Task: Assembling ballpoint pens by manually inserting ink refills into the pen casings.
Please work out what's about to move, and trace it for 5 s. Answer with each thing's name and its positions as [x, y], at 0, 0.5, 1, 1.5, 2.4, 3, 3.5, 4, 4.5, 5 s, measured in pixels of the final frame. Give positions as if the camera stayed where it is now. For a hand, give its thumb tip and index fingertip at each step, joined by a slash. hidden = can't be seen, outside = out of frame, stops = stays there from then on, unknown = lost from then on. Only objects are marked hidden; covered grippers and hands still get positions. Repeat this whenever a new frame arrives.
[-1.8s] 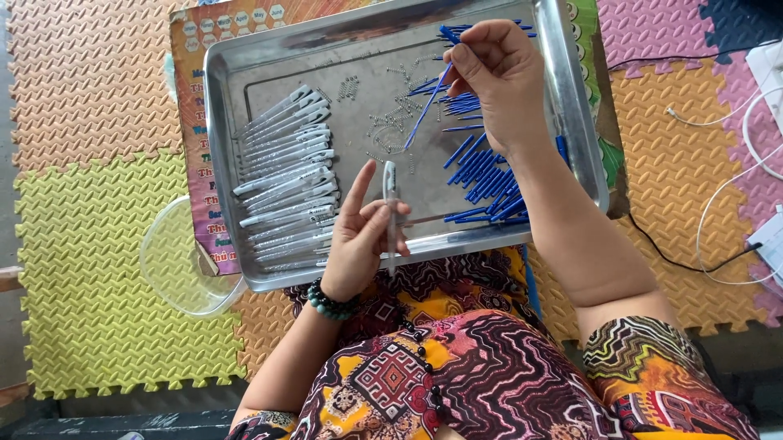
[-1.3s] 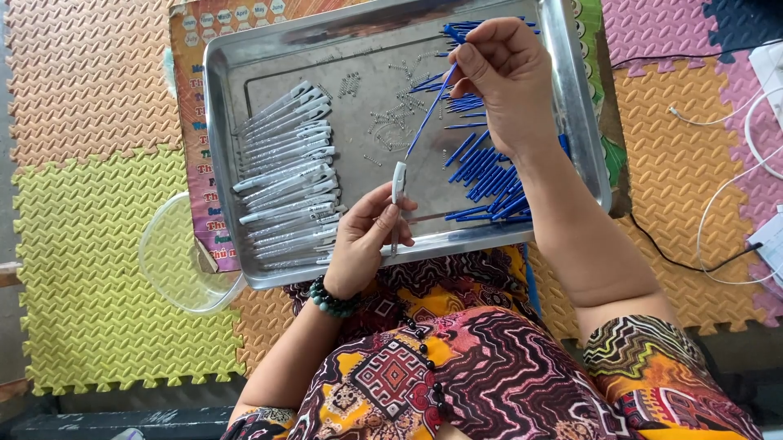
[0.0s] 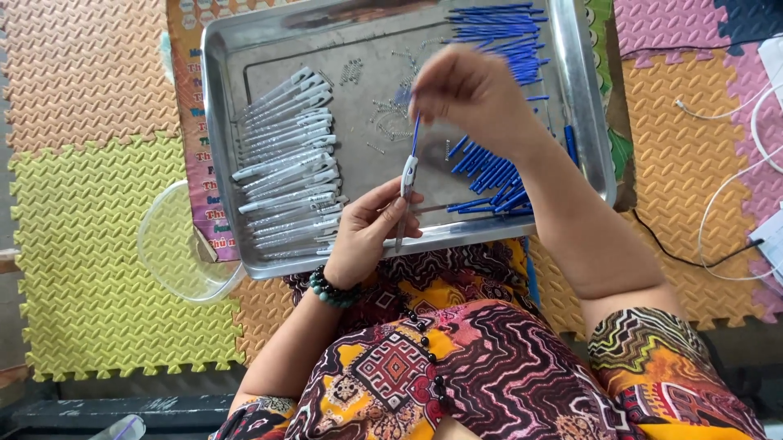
white pen casing: [405, 202] [398, 200] [401, 202] [400, 205] [401, 205] [400, 207] [401, 206] [119, 214] hidden hidden
left hand: [402, 205]/[411, 178] [395, 199]/[401, 174] [398, 200]/[404, 177] [397, 202]/[403, 178] [397, 202]/[404, 178] [399, 203]/[403, 180] [401, 203]/[405, 180] [130, 229]/[115, 220] [156, 192]/[136, 180] [292, 175]/[297, 161]
right hand: [414, 100]/[415, 93] [413, 133]/[406, 127] [410, 127]/[403, 113] [409, 129]/[402, 117] [409, 154]/[400, 148] [411, 157]/[409, 162] [412, 158]/[417, 165] [437, 151]/[464, 142] [431, 132]/[436, 128] [418, 115]/[415, 106]

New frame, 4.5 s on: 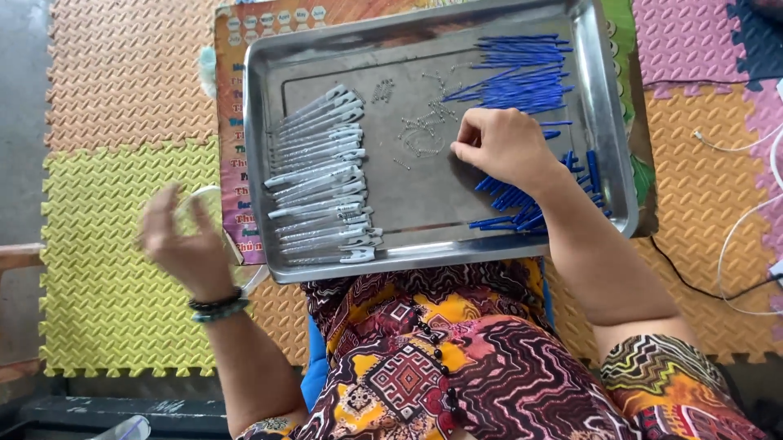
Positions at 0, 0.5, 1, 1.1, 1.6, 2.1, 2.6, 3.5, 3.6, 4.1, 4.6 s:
white pen casing: hidden hidden [423, 207] [422, 207] [416, 208] [414, 206] [420, 207] [409, 202] stops
thin blue ink refill: hidden hidden [555, 123] [555, 123] [499, 136] [449, 127] [461, 124] [422, 153] [421, 153] hidden hidden
dark blue pen plunger: hidden hidden hidden hidden hidden hidden hidden [475, 167] [467, 157] [437, 146] [429, 156]
left hand: [193, 194]/[176, 181] [321, 185]/[328, 171] [428, 207]/[425, 185] [427, 208]/[424, 186] [417, 212]/[421, 188] [414, 216]/[418, 190] [416, 217]/[420, 188] [400, 207]/[405, 177] [399, 207]/[403, 176] [399, 207]/[407, 179] [402, 208]/[411, 180]
right hand: [457, 150]/[462, 146] [447, 133]/[446, 125] [430, 162]/[435, 151] [429, 166]/[432, 157] [506, 126]/[510, 123] [455, 124]/[452, 120] [434, 135]/[439, 140] [478, 169]/[484, 159] [470, 157]/[476, 151] [434, 146]/[431, 143] [436, 146]/[430, 148]

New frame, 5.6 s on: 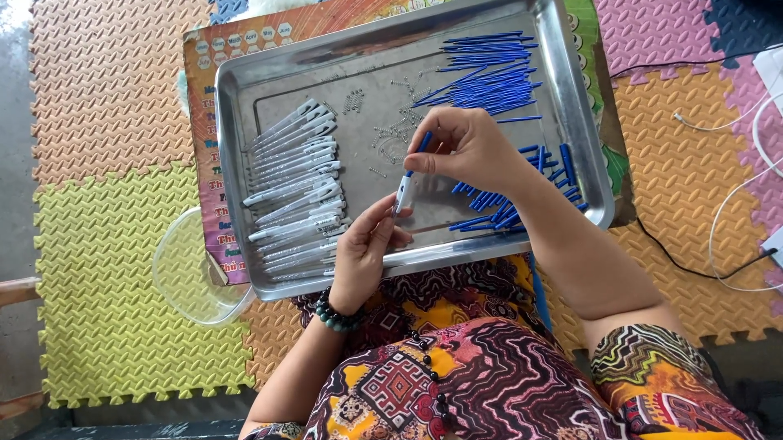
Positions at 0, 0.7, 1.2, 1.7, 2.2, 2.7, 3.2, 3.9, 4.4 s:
dark blue pen plunger: [418, 152] [407, 155] [404, 159] hidden hidden hidden hidden hidden hidden
right hand: [405, 162]/[406, 147] [404, 141]/[406, 128] [404, 139]/[407, 137] [394, 156]/[399, 160] [398, 157]/[395, 166] [400, 159]/[405, 169] [400, 157]/[396, 165] [406, 156]/[403, 167] [409, 167]/[408, 179]

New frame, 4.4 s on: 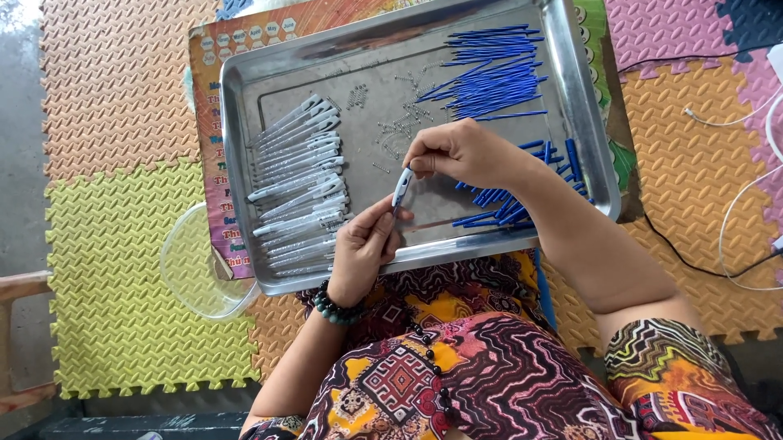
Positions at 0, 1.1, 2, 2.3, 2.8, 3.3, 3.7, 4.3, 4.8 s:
white pen casing: [396, 207] [123, 252] hidden hidden hidden hidden hidden hidden hidden
white pen casing: hidden hidden [355, 176] [403, 201] [400, 201] [402, 202] [404, 204] [452, 223] [448, 217]
thin blue ink refill: [511, 116] [511, 116] [511, 116] [511, 116] [511, 116] [484, 123] [480, 70] hidden hidden
pile of dark blue pen plungers: [508, 198] [508, 198] [508, 198] [508, 198] [508, 198] [508, 198] [508, 198] [508, 198] [494, 153]
left hand: [387, 216]/[396, 194] [132, 267]/[116, 259] [357, 198]/[368, 182] [398, 205]/[408, 192] [396, 206]/[406, 193] [401, 209]/[411, 196] [402, 211]/[412, 198] [438, 235]/[444, 226] [435, 229]/[437, 219]
right hand: [412, 162]/[411, 174] [410, 149]/[417, 145] [415, 118]/[412, 114] [407, 135]/[410, 128] [405, 156]/[405, 156] [497, 118]/[501, 118] [482, 66]/[465, 55] [583, 220]/[563, 193] [483, 198]/[469, 188]

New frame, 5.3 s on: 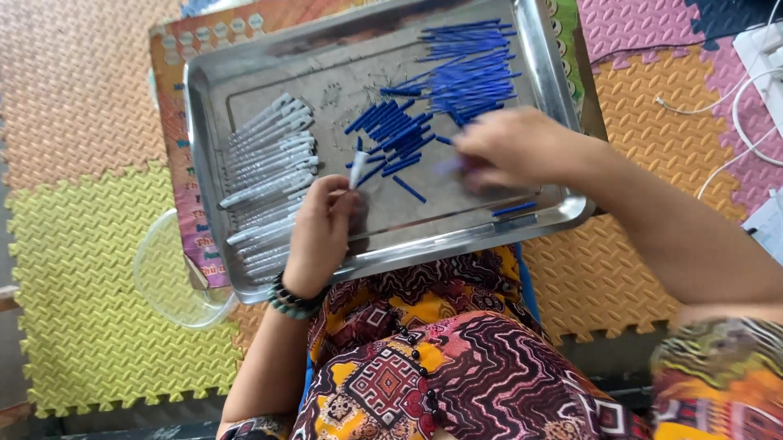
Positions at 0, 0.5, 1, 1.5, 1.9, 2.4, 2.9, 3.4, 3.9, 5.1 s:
white pen casing: [356, 178] [411, 195] [375, 199] [362, 199] [372, 206] stops
thin blue ink refill: hidden hidden hidden [399, 115] [381, 97] [378, 111] [359, 155] [364, 162] hidden hidden
dark blue pen plunger: hidden hidden hidden hidden hidden hidden hidden [429, 128] [360, 139] [382, 149]
left hand: [350, 196]/[348, 184] [405, 212]/[410, 201] [374, 203]/[378, 194] [360, 213]/[365, 193] [372, 220]/[381, 200] [372, 220]/[381, 200] [371, 217]/[378, 195] [369, 217]/[375, 195] [371, 220]/[379, 198] [374, 223]/[382, 201]
right hand: [473, 188]/[470, 167] [428, 170]/[431, 149] [429, 195]/[446, 154] [418, 128]/[414, 127] [388, 97]/[372, 103] [382, 108]/[365, 109] [363, 143]/[357, 128] [439, 139]/[445, 140] [369, 150]/[369, 144] [378, 142]/[379, 126]

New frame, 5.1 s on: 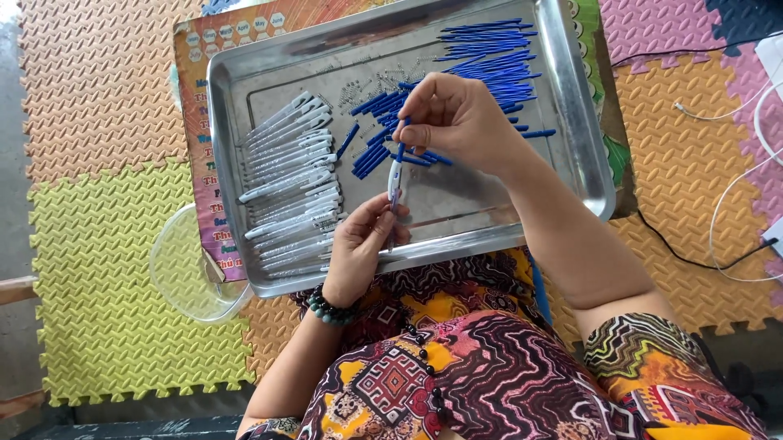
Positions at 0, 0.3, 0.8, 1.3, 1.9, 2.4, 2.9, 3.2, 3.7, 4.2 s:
white pen casing: [393, 203] [392, 203] [393, 204] [391, 205] [389, 202] [391, 205] [390, 205] [348, 201] [141, 244] hidden
left hand: [390, 217]/[399, 196] [389, 218]/[397, 196] [390, 214]/[394, 193] [386, 216]/[392, 195] [385, 213]/[391, 193] [388, 216]/[392, 194] [385, 214]/[391, 193] [351, 223]/[362, 205] [152, 264]/[141, 256] [237, 195]/[234, 183]
right hand: [399, 135]/[400, 119] [398, 137]/[397, 124] [395, 139]/[391, 124] [394, 146]/[395, 131] [390, 153]/[388, 151] [394, 158]/[400, 162] [390, 155]/[390, 157] [429, 86]/[421, 79] [364, 141]/[364, 146] [360, 138]/[367, 145]

